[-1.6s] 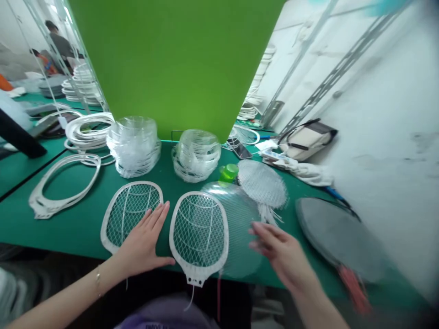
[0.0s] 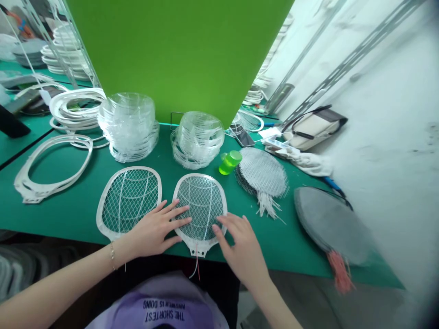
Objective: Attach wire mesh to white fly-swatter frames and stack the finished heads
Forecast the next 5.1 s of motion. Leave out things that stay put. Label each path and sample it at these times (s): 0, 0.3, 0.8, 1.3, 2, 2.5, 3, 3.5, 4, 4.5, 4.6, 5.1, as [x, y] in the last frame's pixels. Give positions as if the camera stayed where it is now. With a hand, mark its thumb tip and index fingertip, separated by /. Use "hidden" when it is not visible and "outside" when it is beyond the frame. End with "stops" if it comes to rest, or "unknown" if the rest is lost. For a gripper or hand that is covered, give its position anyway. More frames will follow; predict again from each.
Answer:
left hand: [181, 240]/[193, 221] [199, 242]/[209, 230] [197, 248]/[204, 231] [194, 244]/[212, 227] [194, 245]/[211, 224] [194, 244]/[211, 222] [195, 243]/[213, 219] [198, 249]/[216, 218] [198, 248]/[216, 216] [197, 247]/[215, 214] [197, 246]/[215, 216] [102, 243]/[135, 214]
right hand: [218, 227]/[216, 220] [210, 247]/[210, 235] [208, 272]/[200, 264] [200, 271]/[194, 265] [197, 268]/[189, 262] [194, 266]/[192, 272] [201, 271]/[193, 263] [210, 266]/[205, 261] [206, 269]/[200, 261] [201, 272]/[193, 266] [202, 273]/[193, 265] [212, 307]/[197, 294]

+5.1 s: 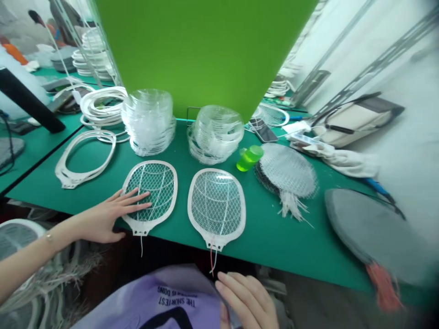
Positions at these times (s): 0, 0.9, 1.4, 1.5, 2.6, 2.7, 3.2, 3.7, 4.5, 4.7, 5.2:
white swatter frame half with mesh: [149, 195] [160, 196] [160, 196] [160, 196] [149, 195] [167, 195] [221, 206] [218, 204] [218, 206] [217, 210] [215, 211]
left hand: [126, 227]/[155, 203] [159, 228]/[174, 209] [158, 231]/[173, 208] [157, 231]/[173, 208] [132, 233]/[138, 222] [135, 218]/[143, 207] [197, 198]/[195, 195] [195, 197]/[195, 193] [219, 218]/[220, 195] [217, 221]/[220, 199] [219, 208]/[215, 173]
right hand: [231, 300]/[215, 284] [163, 242]/[153, 239] [160, 250]/[154, 249] [160, 246]/[157, 254] [156, 231]/[153, 227] [187, 231]/[189, 233] [252, 198]/[255, 190] [243, 199]/[244, 190] [225, 210]/[236, 187] [236, 198]/[252, 179] [227, 198]/[235, 182]

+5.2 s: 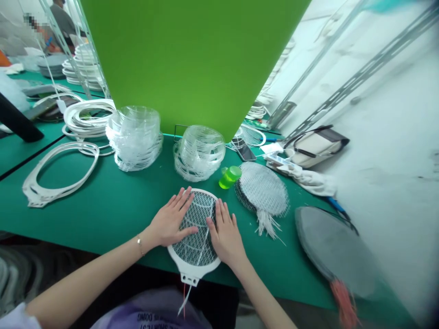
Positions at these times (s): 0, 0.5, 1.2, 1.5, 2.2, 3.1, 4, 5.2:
white swatter frame half with mesh: [195, 231] [196, 234] [196, 234] [195, 232] [179, 218] [179, 223] hidden [182, 219]
white swatter frame half with mesh: [195, 233] [196, 236] [196, 236] [195, 233] [179, 219] [180, 225] hidden [183, 220]
small green plastic mallet: [230, 177] [230, 177] [230, 177] [230, 177] [230, 177] [192, 255] [189, 184] [181, 252]
left hand: [199, 229]/[196, 193] [206, 220]/[206, 191] [208, 219]/[210, 192] [210, 246]/[211, 215] [184, 237]/[198, 216] [188, 239]/[197, 218] unknown
right hand: [207, 218]/[215, 201] [203, 209]/[208, 192] [211, 203]/[208, 189] [218, 203]/[223, 186] [177, 220]/[191, 197] [193, 249]/[192, 246] [183, 178]/[186, 174] [168, 241]/[171, 240]

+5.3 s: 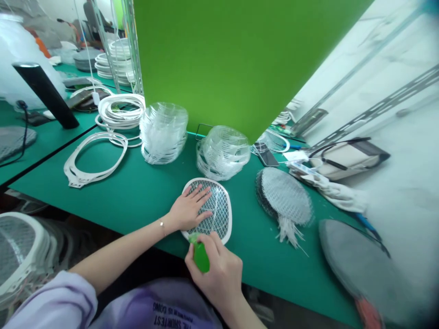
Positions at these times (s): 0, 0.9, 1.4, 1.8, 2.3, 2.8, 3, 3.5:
white swatter frame half with mesh: [206, 213] [201, 230] [201, 236] [213, 274] [212, 296] [215, 300] [205, 285] [209, 213]
white swatter frame half with mesh: [206, 215] [201, 232] [201, 238] [213, 269] [211, 290] [215, 296] [207, 280] [207, 213]
small green plastic mallet: [200, 253] [256, 183] stops
left hand: [210, 211]/[212, 191] [207, 232]/[212, 204] [188, 217]/[184, 201] [172, 251]/[185, 246] [179, 281]/[190, 272] [186, 275]/[200, 273] [155, 230]/[159, 227] [159, 258]/[180, 220]
right hand: [199, 244]/[199, 242] [255, 174]/[262, 173] [226, 217]/[226, 214] [266, 296]/[249, 280] outside/[236, 284] [225, 326]/[227, 288] outside/[240, 276] [227, 261]/[209, 263]

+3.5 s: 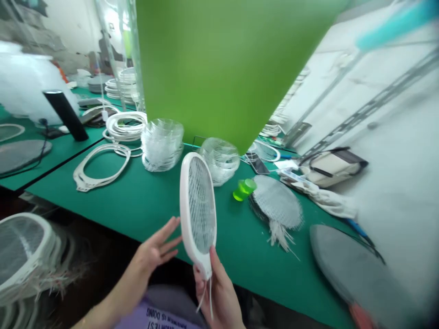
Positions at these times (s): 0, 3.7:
left hand: [152, 239]/[173, 217] [191, 240]/[195, 222]
right hand: [211, 248]/[198, 256] [315, 210]/[320, 210]

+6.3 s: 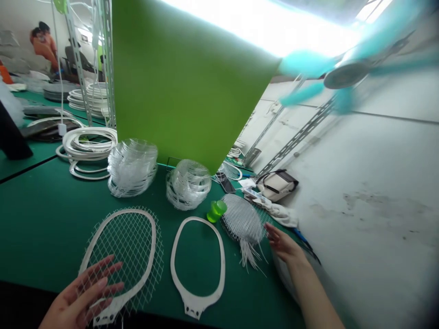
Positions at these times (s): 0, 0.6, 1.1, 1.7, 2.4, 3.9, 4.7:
diamond wire mesh with white lead: [123, 263] [110, 252] [123, 250] [122, 251] [120, 246] stops
diamond wire mesh with white lead: [246, 219] [202, 257] [192, 255] [192, 255] [198, 258] [191, 263] [186, 263]
left hand: [106, 274]/[107, 261] [89, 260]/[84, 244] [75, 263]/[49, 242] [95, 302]/[97, 256] outside/[180, 286] [170, 289]/[167, 236] [168, 309]/[178, 267]
right hand: [264, 221]/[265, 224] [220, 269]/[229, 275] [140, 252]/[144, 256] [138, 255]/[145, 261] [222, 248]/[227, 251] [211, 261]/[213, 254] [205, 258]/[208, 253]

